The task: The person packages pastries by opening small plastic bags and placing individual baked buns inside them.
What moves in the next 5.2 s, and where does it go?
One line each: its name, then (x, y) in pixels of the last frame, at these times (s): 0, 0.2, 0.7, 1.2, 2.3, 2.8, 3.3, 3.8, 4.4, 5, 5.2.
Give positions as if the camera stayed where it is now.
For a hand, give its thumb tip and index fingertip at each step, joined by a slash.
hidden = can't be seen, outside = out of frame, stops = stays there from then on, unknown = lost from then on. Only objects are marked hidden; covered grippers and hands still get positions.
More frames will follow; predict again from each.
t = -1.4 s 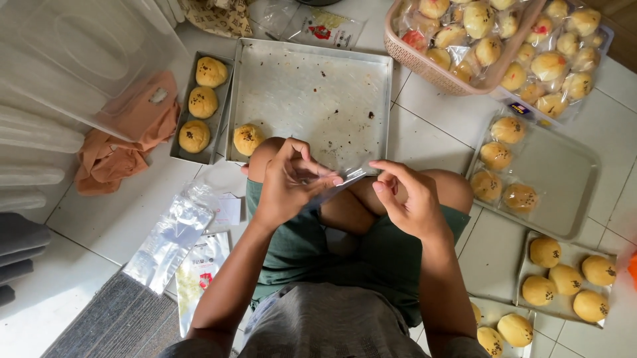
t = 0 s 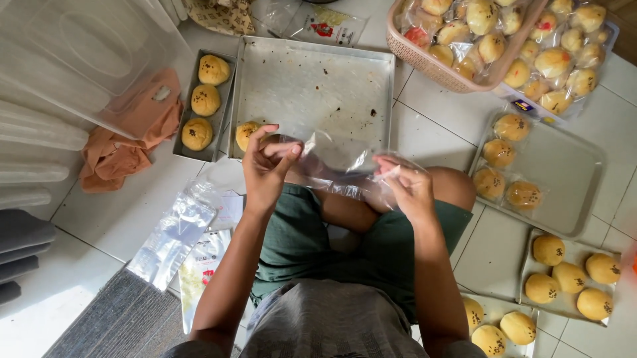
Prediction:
left hand: (298, 148)/(277, 124) (299, 150)/(288, 132) (291, 143)/(294, 140) (282, 146)/(287, 142) (295, 176)/(282, 139) (309, 203)/(319, 160) (285, 193)/(272, 165) (219, 178)/(189, 145) (215, 175)/(188, 146) (221, 183)/(198, 146) (221, 188)/(196, 150)
right hand: (377, 172)/(377, 160) (370, 176)/(374, 165) (365, 167)/(376, 167) (366, 166)/(376, 166) (361, 182)/(368, 171) (307, 203)/(317, 184) (306, 192)/(302, 172) (286, 122)/(284, 107) (253, 155)/(229, 135) (255, 159)/(222, 134) (251, 160)/(224, 144)

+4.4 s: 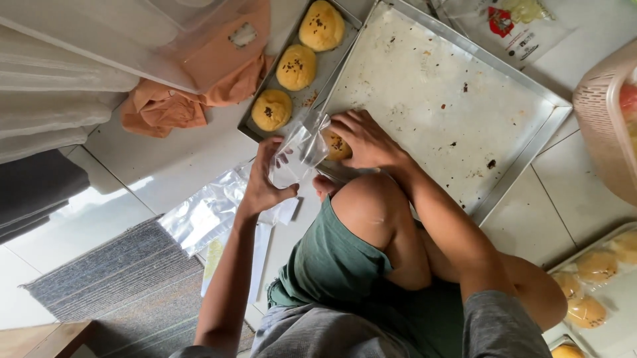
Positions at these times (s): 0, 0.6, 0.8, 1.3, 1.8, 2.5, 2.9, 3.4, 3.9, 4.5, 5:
left hand: (299, 186)/(283, 139) (303, 204)/(295, 150) (301, 212)/(292, 155) (315, 237)/(319, 176) (338, 289)/(357, 239) (346, 290)/(365, 254) (352, 298)/(373, 266) (367, 285)/(373, 264) (370, 271)/(374, 265) (397, 281)/(399, 281) (412, 274)/(410, 267)
right hand: (343, 162)/(328, 129) (343, 167)/(322, 129) (337, 163)/(319, 139) (420, 177)/(451, 132) (427, 315)/(479, 274) (389, 306)/(411, 278) (380, 313)/(403, 276) (376, 295)/(394, 258) (381, 298)/(394, 261) (421, 328)/(414, 290) (438, 338)/(451, 277)

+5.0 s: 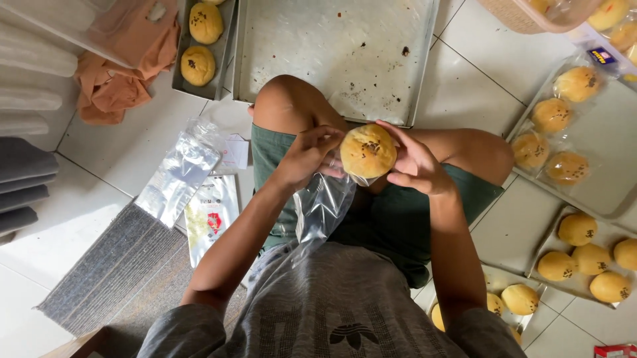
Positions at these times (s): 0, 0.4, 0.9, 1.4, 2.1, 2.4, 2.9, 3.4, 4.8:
left hand: (342, 133)/(347, 137) (362, 141)/(363, 141) (363, 146)/(371, 142) (355, 120)/(364, 116) (360, 114)/(368, 114) (386, 127)/(389, 123) (406, 93)/(409, 55) (392, 177)/(382, 125) (268, 113)/(271, 112)
right hand: (386, 179)/(377, 121) (403, 183)/(382, 143) (411, 170)/(386, 148) (395, 182)/(408, 163) (438, 154)/(429, 166) (465, 166)/(474, 172) (492, 163)/(506, 167) (391, 155)/(399, 147) (316, 106)/(309, 107)

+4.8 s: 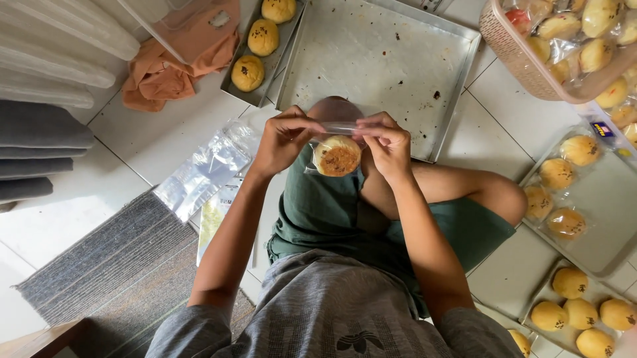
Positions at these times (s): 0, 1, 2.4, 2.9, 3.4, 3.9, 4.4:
left hand: (321, 129)/(325, 128) (327, 173)/(299, 133) (503, 212)/(492, 171) outside/(629, 248) outside/(622, 191) outside/(622, 195) (497, 203)/(499, 194)
right hand: (361, 129)/(355, 130) (353, 161)/(354, 129) (481, 207)/(516, 189) (593, 275)/(596, 263) outside outside (552, 221)/(560, 213)

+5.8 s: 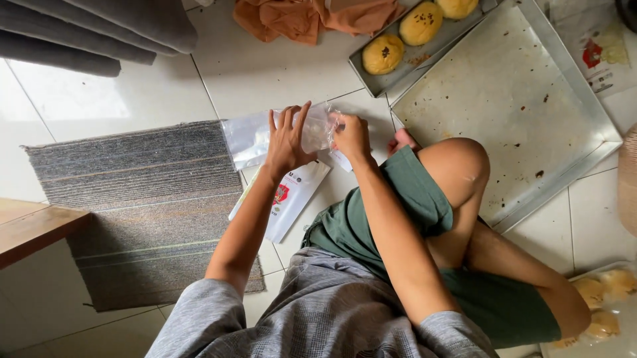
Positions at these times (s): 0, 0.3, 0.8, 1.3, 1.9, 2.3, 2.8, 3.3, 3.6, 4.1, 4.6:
left hand: (314, 157)/(309, 101) (314, 156)/(311, 104) (315, 157)/(312, 107) (317, 149)/(296, 99) (407, 103)/(414, 105) (425, 148)/(428, 112) (423, 153)/(424, 115) (430, 166)/(440, 150) (428, 200)/(415, 106) (421, 126)/(420, 130) (454, 138)/(451, 148)
right hand: (333, 128)/(330, 117) (333, 129)/(326, 119) (327, 134)/(322, 127) (390, 119)/(388, 114) (442, 194)/(443, 173) (434, 162)/(460, 133) (452, 157)/(483, 129) (489, 173)/(450, 153) (458, 178)/(465, 172) (472, 192)/(491, 181) (486, 194)/(505, 197)

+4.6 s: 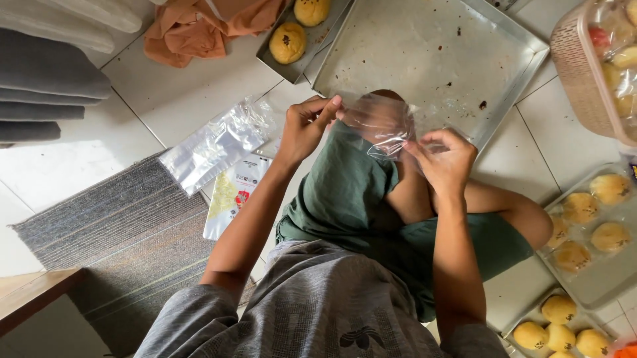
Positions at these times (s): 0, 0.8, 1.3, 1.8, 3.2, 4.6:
left hand: (343, 100)/(347, 111) (348, 99)/(351, 95) (334, 121)/(324, 73) (317, 138)/(321, 94) (257, 107)/(225, 62) (260, 111)/(230, 68)
right hand: (402, 143)/(421, 141) (409, 168)/(428, 143) (408, 174)/(422, 136) (310, 161)/(325, 119) (279, 69)/(279, 30) (279, 79)/(277, 48)

